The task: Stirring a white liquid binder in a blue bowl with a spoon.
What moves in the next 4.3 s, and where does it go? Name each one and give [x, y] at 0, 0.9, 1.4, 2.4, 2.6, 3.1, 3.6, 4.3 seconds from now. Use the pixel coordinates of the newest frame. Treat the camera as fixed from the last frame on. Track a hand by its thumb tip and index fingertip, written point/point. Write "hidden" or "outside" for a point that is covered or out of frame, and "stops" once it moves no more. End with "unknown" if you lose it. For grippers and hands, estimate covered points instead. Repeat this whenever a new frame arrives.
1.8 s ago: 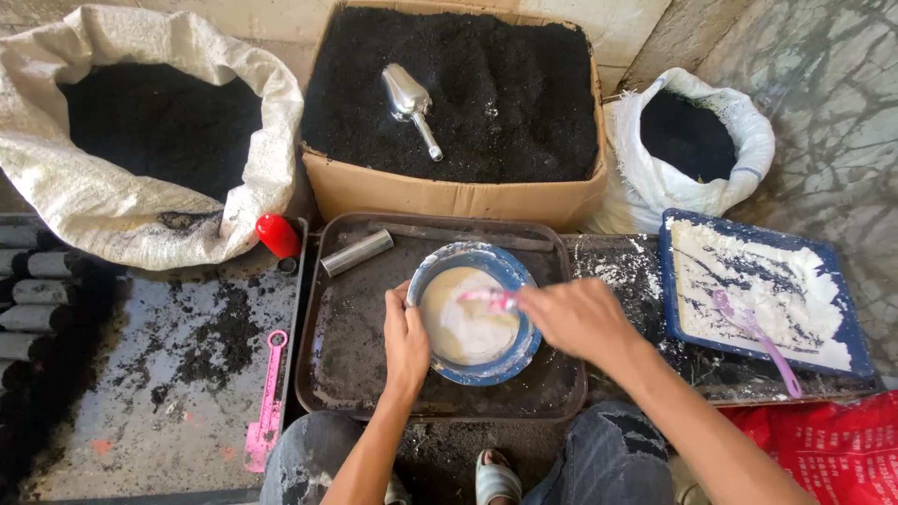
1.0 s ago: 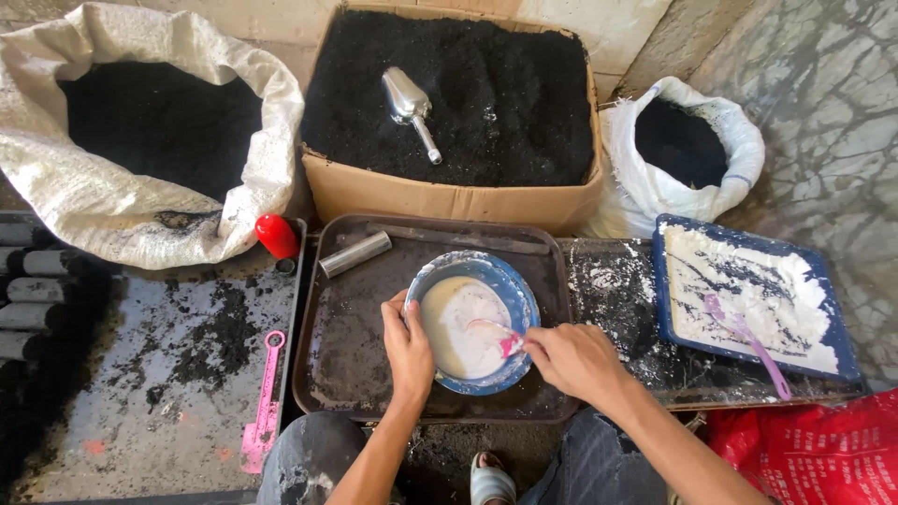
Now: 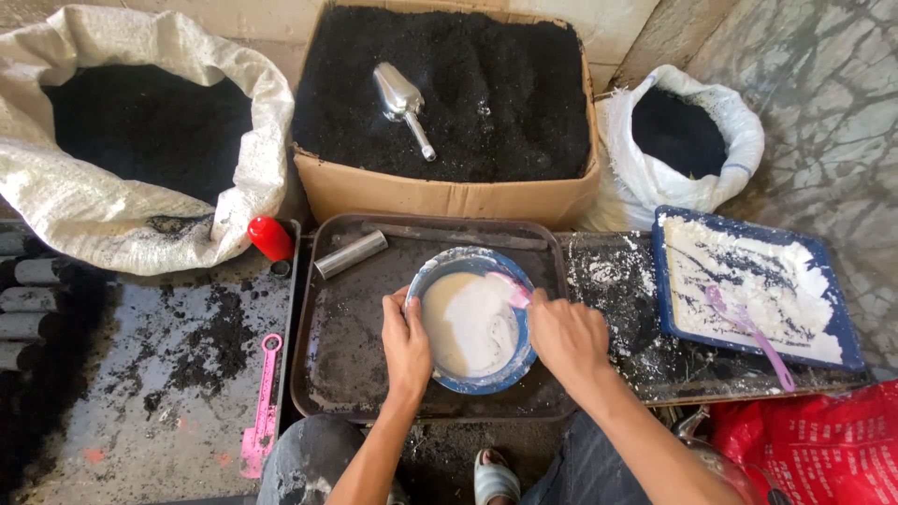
pink plastic spoon: [516, 293] [507, 298] [474, 302] [491, 320] [490, 340] [504, 291] [473, 351] [500, 349]
right hand: [534, 314]/[538, 312] [534, 312]/[533, 309] [493, 310]/[493, 312] [516, 331]/[515, 333] [518, 345]/[513, 345] [516, 306]/[528, 311] [499, 356]/[497, 361] [519, 354]/[525, 362]

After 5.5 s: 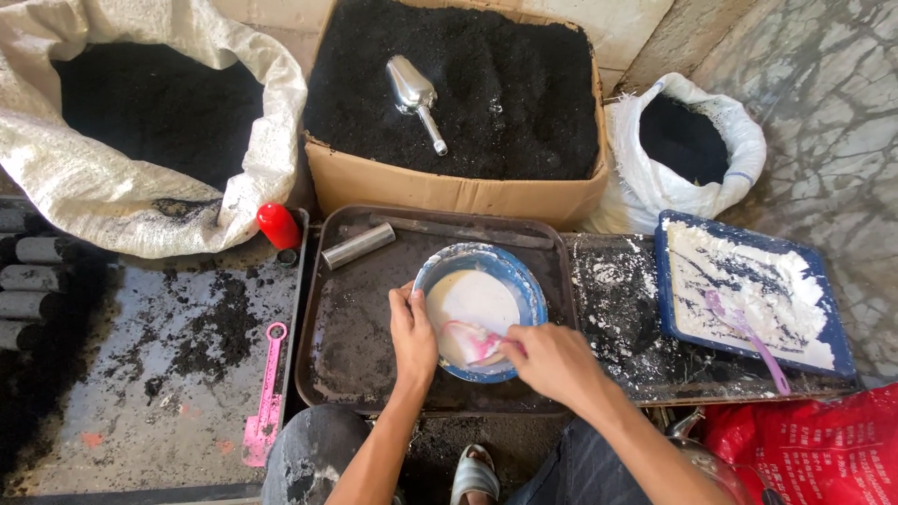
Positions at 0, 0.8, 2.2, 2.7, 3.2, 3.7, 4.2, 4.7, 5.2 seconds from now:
pink plastic spoon: [484, 346] [476, 321] [522, 302] [486, 336] [520, 296] [517, 318] stops
purple plastic measuring scoop: [749, 335] [749, 335] [749, 335] [749, 335] [749, 335] [749, 335] [758, 329] [841, 344] [766, 330]
blue plastic bowl: [478, 313] [486, 314] [479, 312] [485, 314] [487, 313] [494, 312] [509, 312] stops
left hand: [414, 293]/[421, 303] [427, 291]/[430, 302] [416, 291]/[421, 305] [419, 293]/[426, 305] [422, 292]/[428, 304] [426, 297]/[430, 305] [440, 299]/[431, 299] stops
right hand: [507, 356]/[508, 364] [495, 319]/[501, 330] [546, 304]/[553, 311] [497, 347]/[510, 361] [535, 304]/[545, 310] [610, 330]/[611, 318] [770, 338]/[781, 374] [864, 376]/[857, 369] [811, 360]/[795, 347]

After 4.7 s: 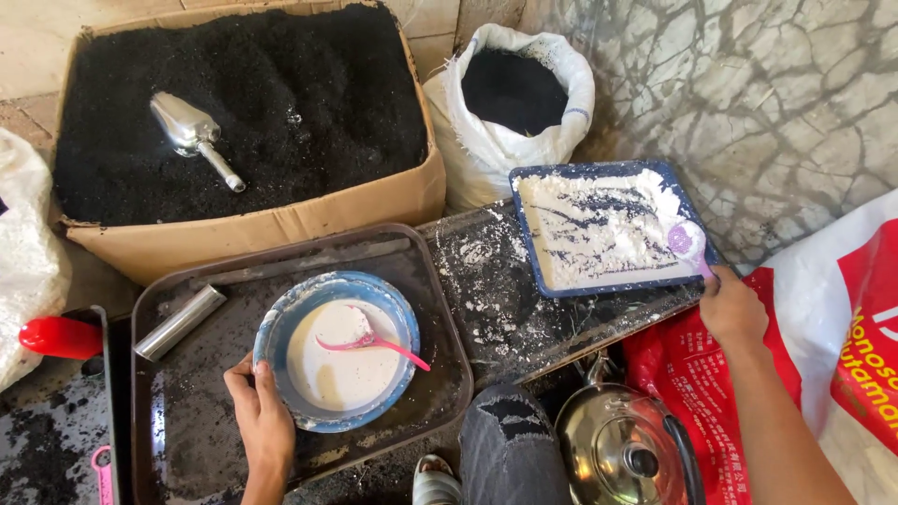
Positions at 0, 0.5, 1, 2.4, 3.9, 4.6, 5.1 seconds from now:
purple plastic measuring scoop: [693, 251] [620, 264] [593, 275] [543, 279] [334, 338] [372, 341] [369, 333]
left hand: [257, 366]/[260, 367] [258, 368]/[262, 375] [258, 366]/[264, 372] [243, 369]/[259, 360] [201, 376]/[209, 366] [201, 376]/[211, 365] [209, 373]/[221, 363]
right hand: [714, 277]/[711, 271] [658, 285]/[647, 273] [623, 282]/[609, 282] [588, 287]/[575, 307] [374, 352]/[384, 353] [415, 362]/[422, 362] [424, 363]/[413, 347]

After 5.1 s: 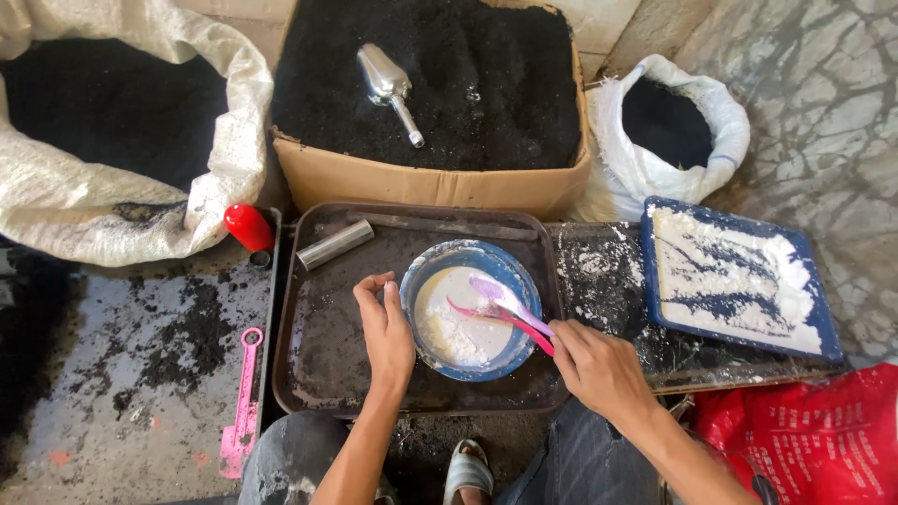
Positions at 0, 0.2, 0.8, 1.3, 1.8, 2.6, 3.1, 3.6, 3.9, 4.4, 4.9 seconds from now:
pink plastic spoon: [500, 313] [500, 313] [500, 313] [497, 316] [484, 297] [472, 333] [470, 345] [508, 273] [457, 303] [488, 287] [500, 332]
purple plastic measuring scoop: [508, 300] [508, 308] [738, 305] [732, 318] stops
left hand: [388, 288]/[388, 285] [390, 286]/[388, 285] [401, 290]/[396, 287] [406, 295]/[406, 306] stops
right hand: [557, 342]/[550, 325] [556, 350]/[547, 331] [763, 335]/[744, 336] [511, 341]/[520, 321] [505, 290]/[516, 291] [496, 343]/[497, 353] [499, 357]/[500, 350] [528, 292]/[543, 301] [474, 316]/[484, 330] [523, 299]/[522, 302] [524, 358]/[534, 369]

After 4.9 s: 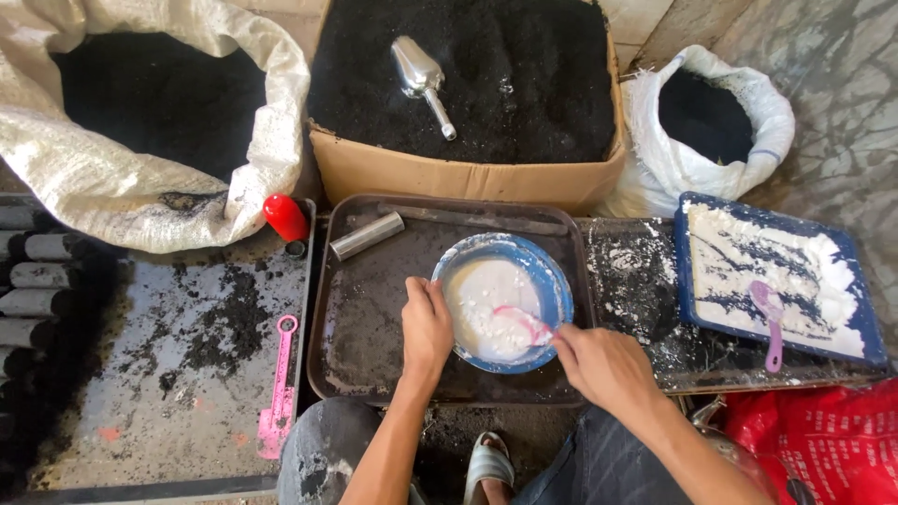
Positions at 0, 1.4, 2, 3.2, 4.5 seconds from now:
pink plastic spoon: [530, 325] [534, 270] [521, 333] [544, 276] [515, 336]
right hand: [556, 352]/[566, 364] [566, 292]/[563, 289] [548, 338]/[552, 342] [556, 295]/[564, 299] [536, 363]/[545, 373]

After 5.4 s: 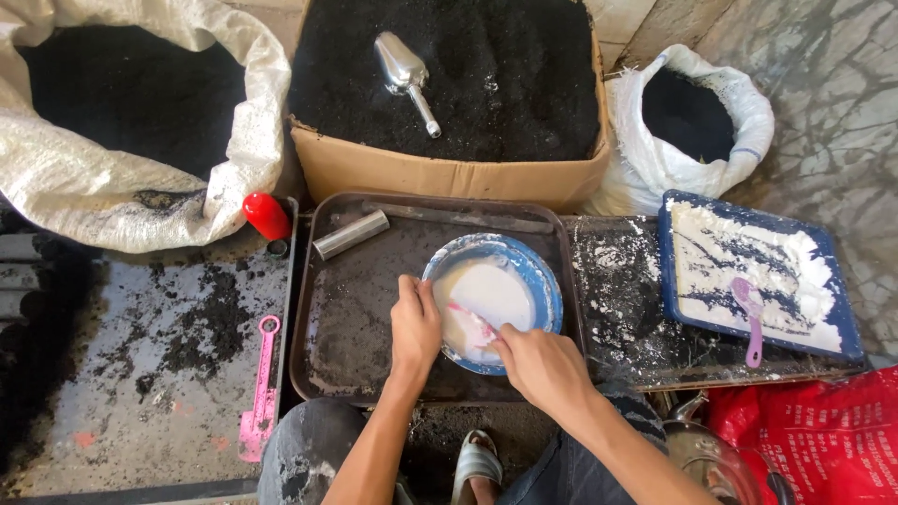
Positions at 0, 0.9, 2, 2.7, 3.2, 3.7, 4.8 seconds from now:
pink plastic spoon: [478, 330] [489, 340] [515, 292] [512, 322] [526, 317] [524, 284] [517, 269]
right hand: [500, 343]/[508, 353] [511, 357]/[519, 368] [543, 300]/[550, 310] [543, 336]/[552, 348] [550, 344]/[560, 358] [545, 304]/[558, 318] [529, 291]/[542, 301]

